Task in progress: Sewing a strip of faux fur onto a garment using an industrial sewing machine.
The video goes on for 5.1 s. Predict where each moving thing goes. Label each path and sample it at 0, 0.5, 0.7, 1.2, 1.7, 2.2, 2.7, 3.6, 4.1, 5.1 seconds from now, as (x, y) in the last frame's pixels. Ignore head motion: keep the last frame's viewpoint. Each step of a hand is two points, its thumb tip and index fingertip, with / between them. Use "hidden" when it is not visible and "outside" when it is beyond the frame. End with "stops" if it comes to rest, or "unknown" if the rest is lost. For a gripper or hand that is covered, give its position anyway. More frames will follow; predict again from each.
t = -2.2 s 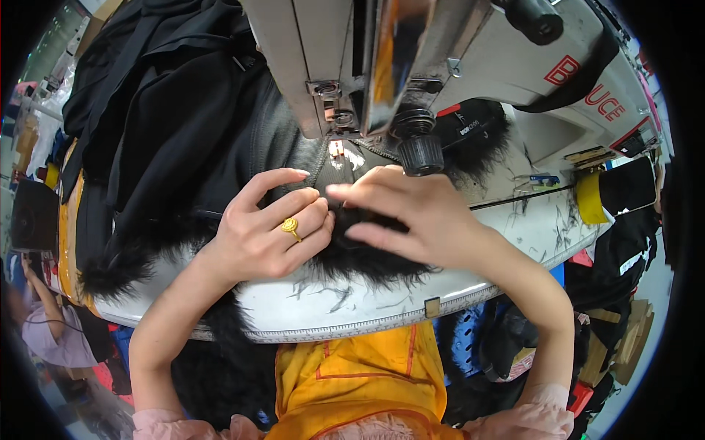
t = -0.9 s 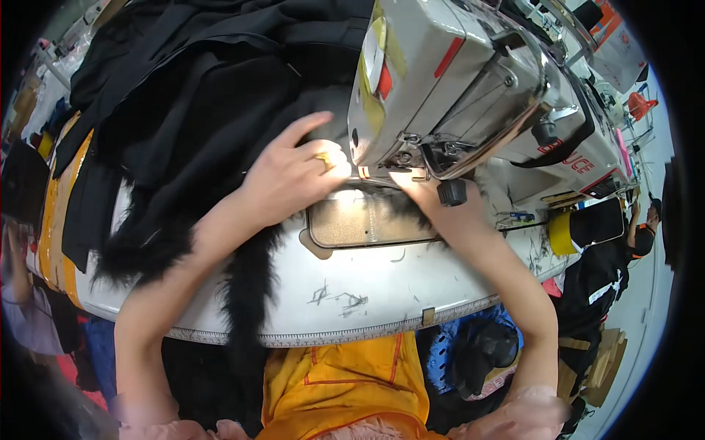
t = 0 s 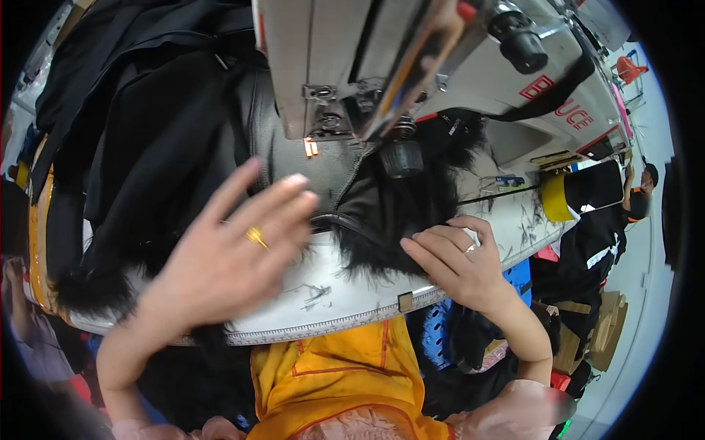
black garment with faux fur trim: (226, 148) (218, 141) (221, 142) (220, 147) (222, 172) (233, 153) (227, 159) (221, 152) (200, 160) (208, 116)
left hand: (290, 255)/(310, 226) (365, 219)/(350, 212) (370, 217)/(365, 198) (352, 203)/(376, 168) (358, 260)/(374, 232) (322, 252)/(330, 243) (328, 255)/(338, 246) (290, 250)/(317, 195) (260, 261)/(277, 235) (267, 197)/(283, 178)
right hand: (424, 264)/(405, 242) (441, 139)/(427, 129) (441, 118)/(426, 116) (409, 245)/(391, 235) (398, 253)/(404, 199) (402, 275)/(403, 272) (393, 278)/(387, 261) (417, 246)/(396, 196) (384, 235)/(342, 207) (366, 198)/(356, 186)

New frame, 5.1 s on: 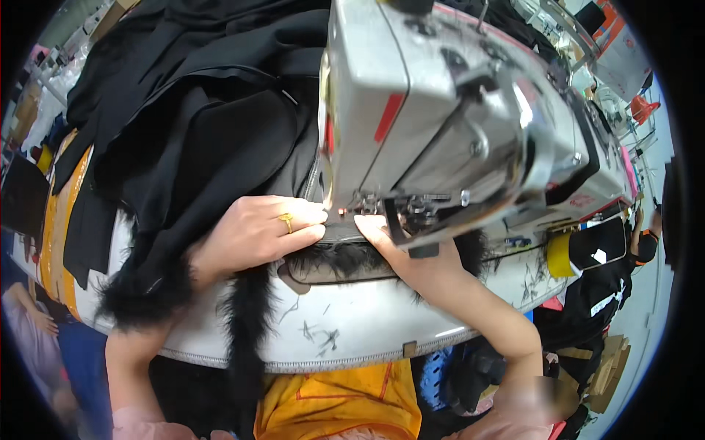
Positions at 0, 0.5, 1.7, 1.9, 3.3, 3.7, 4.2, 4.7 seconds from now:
black garment with faux fur trim: (248, 159) (242, 178) (247, 160) (247, 160) (244, 190) (245, 190) (245, 166) (229, 168)
left hand: (298, 245)/(315, 230) (331, 252)/(343, 232) (311, 226)/(326, 214) (311, 226)/(328, 212) (314, 268)/(324, 260) (297, 267)/(316, 252) (316, 232)/(335, 216) (315, 221)/(332, 206)
right hand: (385, 251)/(377, 240) (395, 248)/(388, 235) (403, 225)/(409, 230) (411, 223)/(414, 225) (389, 237)/(356, 214) (394, 225)/(380, 216) (421, 210)/(424, 210) (408, 210)/(414, 203)

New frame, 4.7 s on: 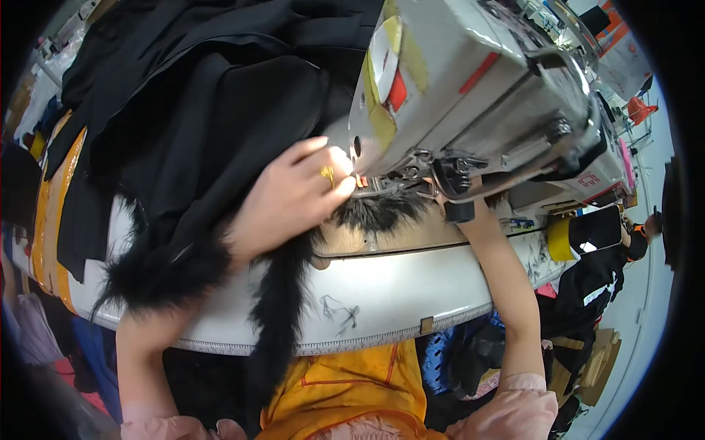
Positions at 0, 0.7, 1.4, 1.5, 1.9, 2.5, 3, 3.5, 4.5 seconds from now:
black garment with faux fur trim: (237, 143) (251, 158) (256, 143) (252, 142) (248, 147) (250, 140) (251, 142) (250, 141) (242, 141)
left hand: (331, 196)/(349, 180) (297, 241)/(323, 218) (331, 209)/(350, 189) (332, 208)/(351, 188) (284, 217)/(303, 196) (328, 213)/(349, 200) (328, 200)/(343, 191) (245, 211)/(278, 193) (318, 216)/(333, 202)
right hand: (416, 190)/(421, 184) (388, 240)/(356, 217) (420, 212)/(423, 212) (419, 215)/(422, 214) (433, 224)/(409, 206) (437, 205)/(428, 186) (439, 202)/(434, 193) (437, 197)/(434, 186) (432, 197)/(426, 199)

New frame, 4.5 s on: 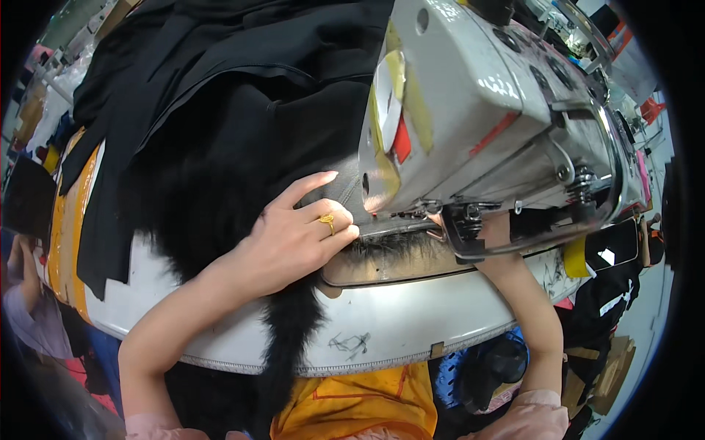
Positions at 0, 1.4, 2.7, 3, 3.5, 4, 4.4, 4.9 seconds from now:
black garment with faux fur trim: (253, 165) (263, 164) (259, 175) (267, 176) (265, 159) (264, 180) (281, 181) (274, 144)
left hand: (331, 241)/(345, 228) (311, 242)/(329, 226) (345, 253)/(370, 220) (316, 254)/(339, 238) (343, 232)/(369, 216) (358, 254)/(371, 230) (332, 277)/(357, 261) (340, 225)/(356, 219)
right hand: (447, 218)/(440, 220) (461, 228)/(421, 207) (424, 235)/(412, 213) (415, 254)/(391, 229) (439, 229)/(426, 207) (414, 251)/(395, 229) (416, 248)/(388, 225) (434, 215)/(428, 205)

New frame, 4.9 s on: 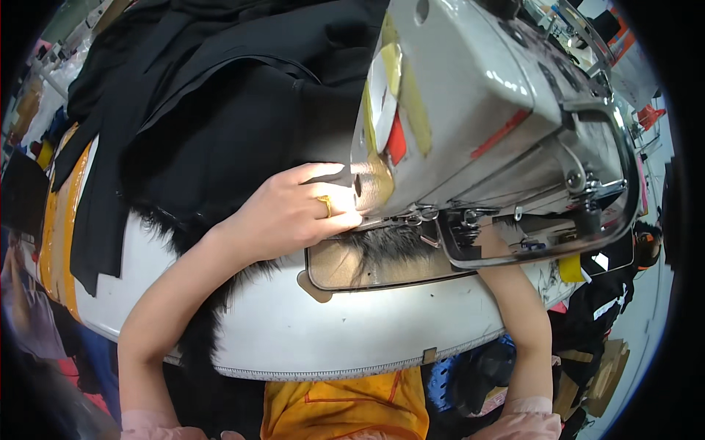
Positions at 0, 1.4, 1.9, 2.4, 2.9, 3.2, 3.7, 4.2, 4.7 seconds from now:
black garment with faux fur trim: (264, 143) (266, 185) (265, 179) (267, 162) (262, 156) (259, 156) (267, 158) (273, 164) (276, 176)
left hand: (330, 227)/(346, 222) (309, 290)/(319, 275) (333, 289)/(349, 257) (332, 259)/(354, 224) (330, 254)/(352, 225) (331, 238)/(351, 215) (308, 240)/(333, 211) (327, 237)/(337, 223) (343, 283)/(360, 263)
right hand: (427, 218)/(421, 208) (414, 243)/(380, 218) (418, 252)/(385, 220) (421, 231)/(423, 228) (419, 229)/(423, 205) (423, 223)/(421, 204) (429, 236)/(418, 213) (426, 261)/(396, 230) (421, 265)/(389, 231)

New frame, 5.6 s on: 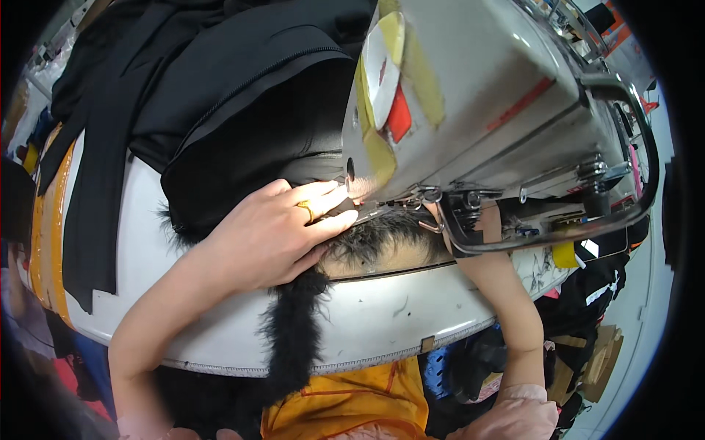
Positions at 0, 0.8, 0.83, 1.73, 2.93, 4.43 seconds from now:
black garment with faux fur trim: (270, 143) (278, 115) (282, 117) (279, 142) (280, 125) (278, 114)
left hand: (324, 245)/(345, 216) (296, 201)/(330, 189) (297, 207)/(333, 196) (334, 239)/(350, 219) (305, 204)/(344, 201) (311, 208)/(337, 201)
right hand: (430, 210)/(432, 194) (418, 238)/(402, 227) (418, 243)/(403, 232) (410, 261)/(382, 224) (439, 216)/(447, 221) (422, 231)/(391, 200)

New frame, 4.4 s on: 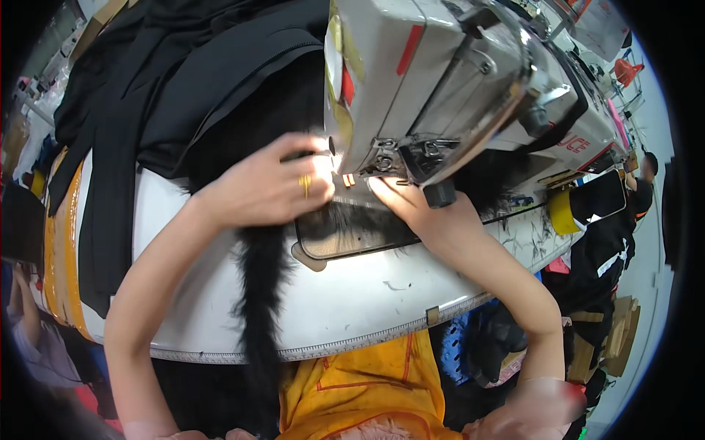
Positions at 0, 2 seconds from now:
black garment with faux fur trim: (270, 115) (266, 137)
left hand: (307, 196)/(330, 187) (308, 236)/(320, 223)
right hand: (415, 209)/(382, 183) (390, 213)/(361, 197)

